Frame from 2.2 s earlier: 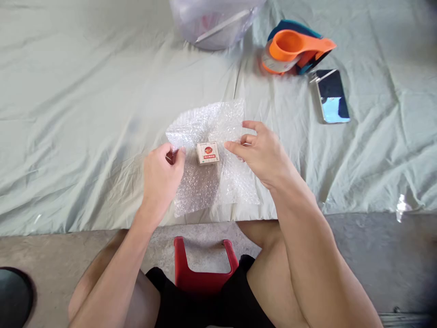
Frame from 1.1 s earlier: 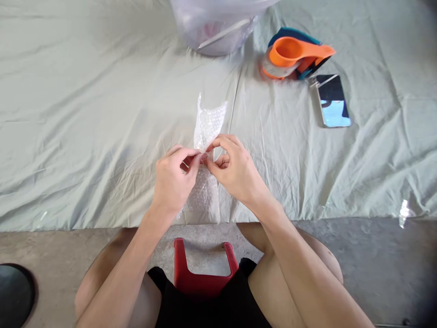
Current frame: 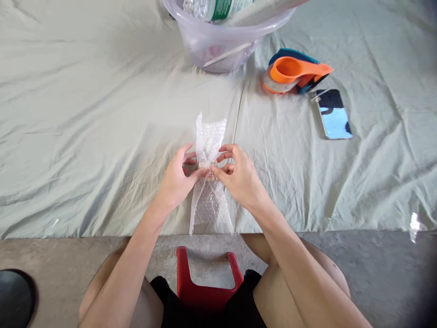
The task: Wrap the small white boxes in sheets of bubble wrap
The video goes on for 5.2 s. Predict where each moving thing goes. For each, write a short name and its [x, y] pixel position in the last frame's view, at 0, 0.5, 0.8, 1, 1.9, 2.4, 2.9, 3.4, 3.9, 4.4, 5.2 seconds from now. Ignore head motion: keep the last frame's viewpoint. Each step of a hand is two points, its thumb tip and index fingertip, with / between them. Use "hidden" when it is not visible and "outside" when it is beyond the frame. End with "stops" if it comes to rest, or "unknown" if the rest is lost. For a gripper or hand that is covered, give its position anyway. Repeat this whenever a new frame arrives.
sheet of bubble wrap: [210, 175] [210, 177] [209, 181] [209, 183] [213, 193] [214, 189] [214, 188] [211, 187] [211, 185] [211, 180] [210, 172]
left hand: [208, 168]/[193, 144] [207, 168]/[205, 161] [204, 169]/[206, 159] [199, 168]/[204, 163] [188, 179]/[212, 174] [189, 188]/[213, 171] [197, 188]/[215, 171] [198, 184]/[211, 175] [198, 184]/[214, 176] [204, 181]/[212, 178] [206, 170]/[198, 159]
right hand: [210, 166]/[216, 152] [209, 166]/[208, 149] [212, 166]/[211, 157] [215, 169]/[213, 163] [229, 175]/[213, 177] [235, 180]/[209, 170] [230, 180]/[210, 173] [226, 179]/[211, 175] [219, 180]/[210, 175] [213, 182]/[212, 178] [214, 176]/[222, 182]

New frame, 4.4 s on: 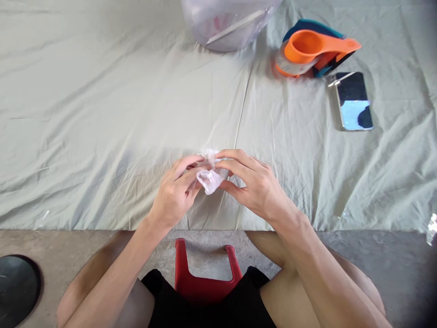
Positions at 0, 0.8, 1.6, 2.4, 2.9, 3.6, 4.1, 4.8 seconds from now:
sheet of bubble wrap: [211, 173] [211, 164] [208, 165] [209, 166] [211, 167] [213, 169] [215, 169] [210, 170]
left hand: [204, 174]/[212, 171] [206, 161]/[197, 149] [179, 158]/[196, 168] [193, 164]/[199, 168] [211, 181]/[214, 152] [215, 179]/[214, 152] [215, 181]/[220, 151] [213, 175]/[215, 154]
right hand: [214, 175]/[212, 171] [215, 169]/[224, 175] [213, 168]/[205, 159] [211, 169]/[205, 161] [213, 169]/[206, 160] [212, 169]/[208, 161] stops

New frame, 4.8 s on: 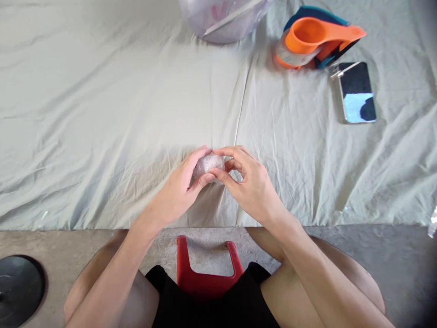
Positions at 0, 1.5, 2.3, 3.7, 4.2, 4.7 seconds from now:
small piece of clear tape: hidden hidden [332, 228] [211, 149] hidden hidden
left hand: [213, 172]/[214, 150] [210, 170]/[208, 151] [212, 168]/[209, 149] [210, 164]/[204, 143] stops
right hand: [210, 167]/[210, 156] [315, 234]/[333, 234] [330, 227]/[344, 231] [221, 150]/[209, 153] [214, 149]/[205, 154] [214, 156]/[206, 156]

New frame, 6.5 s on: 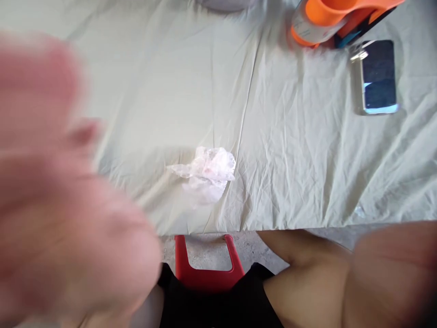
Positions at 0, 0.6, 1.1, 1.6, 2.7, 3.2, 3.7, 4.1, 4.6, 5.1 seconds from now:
sheet of bubble wrap: [208, 173] [208, 173] [208, 173] [207, 147] [192, 157] [202, 160] [213, 153] [206, 154] [207, 154] [210, 158]

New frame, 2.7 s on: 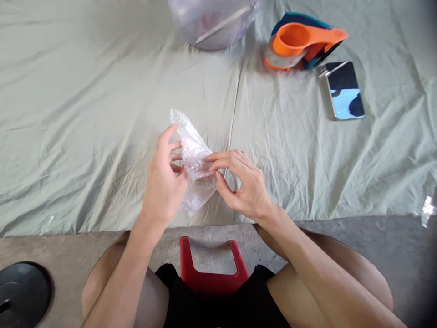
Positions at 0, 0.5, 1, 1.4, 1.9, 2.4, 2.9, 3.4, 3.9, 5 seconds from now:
sheet of bubble wrap: [195, 164] [205, 165] [216, 159] [209, 161] [210, 162] [213, 165] [215, 177] [213, 178] [213, 180] [213, 172]
left hand: [186, 163]/[179, 126] [203, 161]/[209, 133] [211, 163]/[191, 130] [178, 166]/[177, 151] [184, 168]/[179, 162] [197, 180]/[184, 158] [179, 198]/[171, 164] [171, 194]/[166, 166] [225, 212]/[234, 208] [233, 216]/[246, 198]
right hand: [218, 171]/[210, 177] [230, 158]/[226, 152] [248, 141]/[239, 144] [229, 148]/[228, 154] [229, 165]/[229, 159] [218, 172]/[243, 139] [231, 192]/[236, 155] [235, 185]/[239, 162] [249, 233]/[261, 228] [259, 233]/[254, 241]

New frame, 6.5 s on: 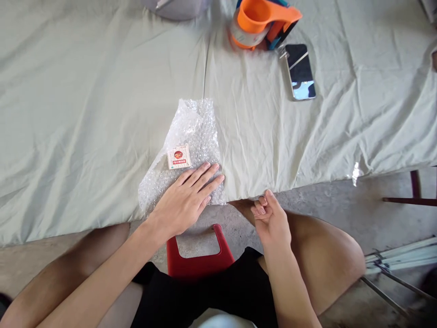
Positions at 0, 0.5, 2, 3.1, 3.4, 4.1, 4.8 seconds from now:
sheet of bubble wrap: [188, 157] [192, 154] [180, 157] [177, 155] stops
small white box with red label: [179, 157] hidden [234, 106] [238, 101] [238, 101] [199, 130] [178, 147]
left hand: [206, 192]/[222, 175] [175, 160]/[191, 145] [147, 157]/[159, 144] [146, 153]/[155, 141] [147, 155]/[154, 142] [150, 154]/[158, 141] [146, 155]/[134, 126]
right hand: [264, 187]/[267, 201] [266, 186]/[271, 188] [232, 119]/[230, 94] [198, 155]/[188, 146] [223, 124]/[216, 102] [196, 144]/[187, 118] [183, 159]/[172, 129]

